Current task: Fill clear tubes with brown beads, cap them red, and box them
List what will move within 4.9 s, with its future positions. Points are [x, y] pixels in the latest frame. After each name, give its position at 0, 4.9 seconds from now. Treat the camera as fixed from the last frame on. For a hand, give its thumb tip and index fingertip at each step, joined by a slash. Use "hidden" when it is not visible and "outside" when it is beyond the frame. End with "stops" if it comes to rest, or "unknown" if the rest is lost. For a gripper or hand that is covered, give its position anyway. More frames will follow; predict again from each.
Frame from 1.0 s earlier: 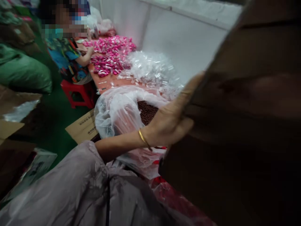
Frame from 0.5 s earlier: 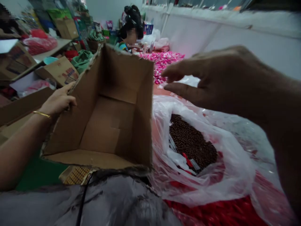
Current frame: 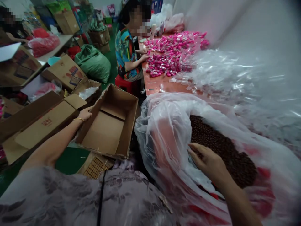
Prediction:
open cardboard box: [109, 122] [120, 113]
left hand: [92, 116]/[93, 107] [123, 146]/[123, 147]

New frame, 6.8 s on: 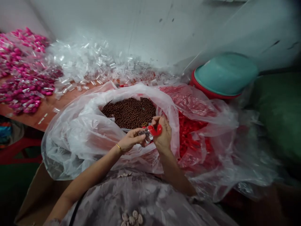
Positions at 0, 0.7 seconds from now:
bead-filled tube with red cap: [151, 132] [144, 136]
left hand: [146, 135]/[147, 133] [146, 144]/[143, 141]
right hand: [163, 117]/[155, 119] [147, 124]/[140, 125]

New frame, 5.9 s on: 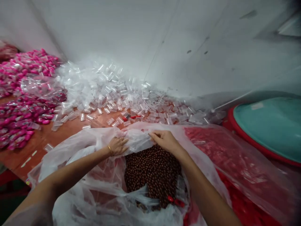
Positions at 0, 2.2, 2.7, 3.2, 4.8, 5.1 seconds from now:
white plastic bag of brown beads: [136, 176] [146, 160] stops
handful of clear tubes: hidden [163, 113] [161, 110] [157, 122] [147, 159] [147, 159]
right hand: [150, 134]/[151, 139] [199, 111]/[206, 117] unknown

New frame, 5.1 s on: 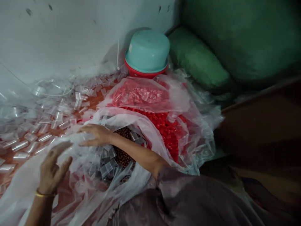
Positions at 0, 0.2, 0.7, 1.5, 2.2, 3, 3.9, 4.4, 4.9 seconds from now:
white plastic bag of brown beads: [96, 163] [96, 163] [96, 163] [97, 179] [92, 183] stops
clear plastic tube: hidden hidden hidden hidden hidden [122, 171] [119, 149] [118, 165] [117, 175]
red cap: [136, 152] [136, 152] [136, 152] [136, 152] [136, 152] [136, 152] [138, 153] [130, 154] [129, 155]
left hand: [72, 154]/[74, 145] [88, 167]/[84, 170] [91, 177]/[90, 179] [120, 163]/[115, 152] [116, 170]/[114, 162] [122, 169]/[120, 167] [124, 149]/[121, 146] [125, 167]/[122, 158] [124, 174]/[122, 163]
right hand: [80, 145]/[75, 133] [109, 150]/[104, 139] [155, 129]/[159, 119] [132, 129]/[129, 124] [147, 130]/[146, 125] unknown

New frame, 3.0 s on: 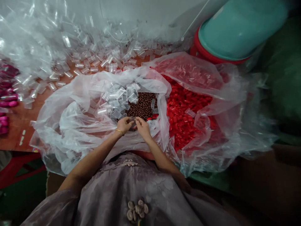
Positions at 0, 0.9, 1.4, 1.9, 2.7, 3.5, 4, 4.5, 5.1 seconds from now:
clear plastic tube: [132, 121] [139, 106] [134, 112] [132, 116] [135, 126] [134, 133] [64, 127] stops
red cap: [150, 119] [151, 120] [145, 115] [145, 113] [138, 124] [137, 133] [69, 127] stops
left hand: [133, 121]/[131, 120] [142, 109]/[141, 106] [138, 116]/[138, 112] [137, 118]/[137, 114] [138, 129]/[137, 128] [136, 137]/[135, 134] [76, 124]/[65, 123] [120, 115]/[116, 112] [114, 111]/[114, 107]

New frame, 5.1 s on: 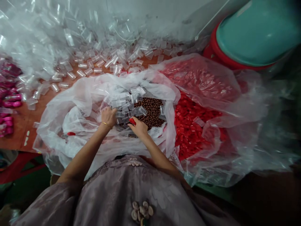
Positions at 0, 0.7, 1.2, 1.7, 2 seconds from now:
red cap: [132, 121] [132, 110] [140, 117] [149, 116] [156, 108]
clear plastic tube: hidden [125, 118] [127, 119] [134, 114] [138, 111]
left hand: [117, 116]/[117, 112] [129, 119]/[124, 124] [129, 118]/[129, 115] [135, 115]/[134, 116] [140, 112]/[139, 111]
right hand: [129, 124]/[132, 118] [130, 113]/[136, 105] [134, 120]/[136, 115] [145, 117]/[148, 112] [153, 108]/[154, 108]

